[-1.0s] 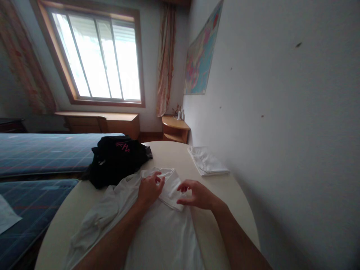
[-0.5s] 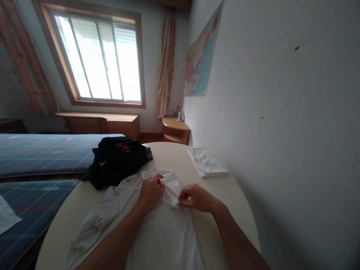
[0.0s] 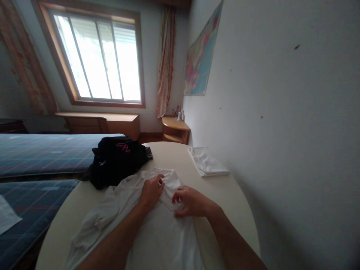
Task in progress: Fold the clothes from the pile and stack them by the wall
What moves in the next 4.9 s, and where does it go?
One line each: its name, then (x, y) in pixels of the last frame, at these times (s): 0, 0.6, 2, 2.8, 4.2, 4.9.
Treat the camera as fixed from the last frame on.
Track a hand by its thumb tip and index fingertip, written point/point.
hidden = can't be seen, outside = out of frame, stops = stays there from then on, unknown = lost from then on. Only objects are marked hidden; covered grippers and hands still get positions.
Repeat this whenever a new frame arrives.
white T-shirt: (149, 224) (149, 224) (153, 222) (156, 220) (157, 198) (162, 196)
left hand: (162, 184)/(165, 178) (160, 184)/(161, 180) (170, 193)/(170, 180) (165, 184)/(169, 175) (141, 151)/(143, 150) (164, 174)/(162, 166)
right hand: (177, 218)/(174, 204) (180, 208)/(177, 207) (174, 186)/(172, 176) (169, 186)/(173, 179) (176, 169)/(178, 162) (171, 161)/(175, 156)

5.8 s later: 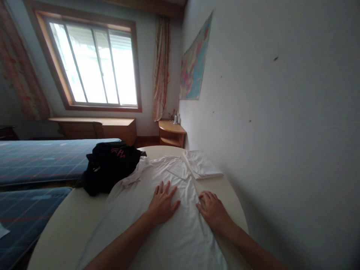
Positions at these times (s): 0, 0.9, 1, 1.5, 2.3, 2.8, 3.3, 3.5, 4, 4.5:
white T-shirt: (156, 214) (157, 208) (157, 208) (161, 206) (160, 204) (149, 206) (148, 208) (149, 209) (147, 211) (156, 207)
left hand: (179, 202)/(177, 188) (176, 199)/(177, 188) (175, 199)/(177, 189) (178, 175)/(181, 175) (186, 165)/(186, 166) (159, 166)/(160, 169) (159, 175)/(161, 171) (163, 179)/(164, 172) (165, 186)/(165, 177) (173, 182)/(174, 174)
right hand: (198, 203)/(198, 199) (191, 187)/(188, 180) (191, 187)/(189, 178) (199, 200)/(201, 202) (201, 209)/(199, 207) (171, 245)/(162, 220) (174, 256)/(159, 237) (176, 260)/(159, 232) (167, 227)/(160, 223) (172, 218)/(171, 200)

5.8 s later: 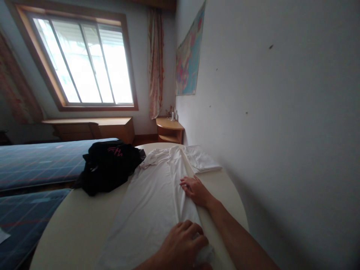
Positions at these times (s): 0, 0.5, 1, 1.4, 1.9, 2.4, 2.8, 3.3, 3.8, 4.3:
white T-shirt: (157, 206) (157, 206) (157, 207) (157, 203) (164, 204) (168, 205) (171, 208) (163, 201) (164, 197) (165, 194)
left hand: outside/(206, 245) (187, 254)/(193, 255) outside/(205, 265) (199, 266)/(207, 255) (195, 268)/(209, 261) unknown
right hand: (183, 187)/(179, 186) (183, 187)/(180, 187) (183, 187)/(180, 187) (179, 193)/(175, 183) (179, 191)/(175, 186) (181, 190)/(178, 184) (179, 189)/(178, 183) (159, 173)/(156, 168) (162, 164)/(162, 167) (150, 157)/(152, 159)

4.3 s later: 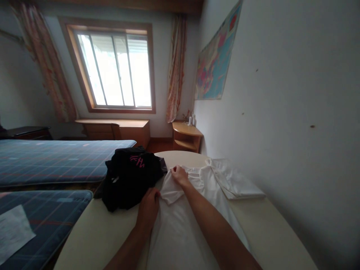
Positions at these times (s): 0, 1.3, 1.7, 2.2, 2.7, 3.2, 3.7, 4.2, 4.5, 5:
white T-shirt: (190, 221) (191, 223) (190, 222) (192, 222) (197, 223) (205, 225) (201, 222) (199, 219) (198, 226) (205, 232)
left hand: (155, 196)/(160, 197) (155, 195)/(158, 193) (159, 197)/(160, 194) (165, 198)/(169, 198) (176, 207)/(182, 208) (191, 244)/(199, 221) (186, 235)/(190, 215) (172, 237)/(173, 229) (162, 243)/(170, 233) outside/(199, 254)
right hand: (171, 169)/(172, 171) (160, 195)/(163, 180) (163, 183)/(164, 177) (162, 180)/(169, 175) (179, 173)/(177, 163) (192, 180)/(189, 171) (181, 183)/(186, 175) (182, 175)/(184, 169) (183, 204)/(185, 188) (198, 234)/(193, 218)

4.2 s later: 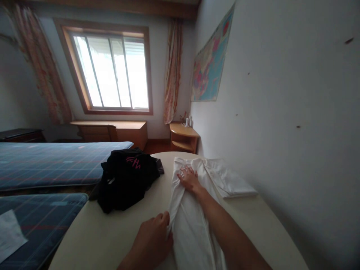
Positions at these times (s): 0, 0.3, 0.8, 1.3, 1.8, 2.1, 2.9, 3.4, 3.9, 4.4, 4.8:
white T-shirt: (194, 218) (192, 224) (199, 229) (202, 232) (202, 233) (202, 232) (197, 224) (199, 226) (192, 221) (192, 226) (196, 229)
left hand: (167, 236)/(169, 228) (157, 242)/(165, 232) (189, 268)/(193, 251) outside/(198, 263) outside/(200, 266) outside/(202, 269) outside/(196, 258) outside/(203, 269) (174, 243)/(179, 228) (158, 255)/(167, 224) outside/(184, 252)
right hand: (178, 175)/(181, 169) (179, 204)/(181, 187) (193, 232)/(188, 217) (192, 218)/(187, 220) (190, 215)/(183, 212) (191, 212)/(184, 210) (186, 182)/(185, 182) (185, 193)/(186, 185) (177, 190)/(183, 179) (184, 210)/(184, 197) (187, 230)/(180, 209)

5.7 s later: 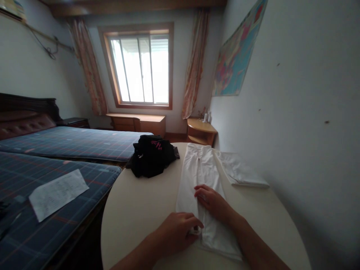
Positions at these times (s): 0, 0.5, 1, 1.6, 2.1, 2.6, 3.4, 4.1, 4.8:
white T-shirt: (202, 197) (203, 196) (204, 196) (205, 196) (205, 205) (201, 205) (199, 195) (200, 204) (200, 203)
left hand: (196, 239)/(203, 231) (193, 238)/(202, 237) (191, 239)/(199, 237) (199, 259)/(208, 245) (193, 230)/(201, 225) (194, 189)/(195, 178) (195, 179)/(194, 169) (192, 186)/(194, 181) (186, 257)/(189, 254)
right hand: (199, 197)/(195, 198) (200, 198)/(196, 199) (204, 201)/(198, 199) (200, 203)/(194, 189) (210, 266)/(196, 234) (199, 189)/(199, 177) (202, 167)/(202, 163) (201, 189)/(202, 179) (208, 262)/(197, 242)

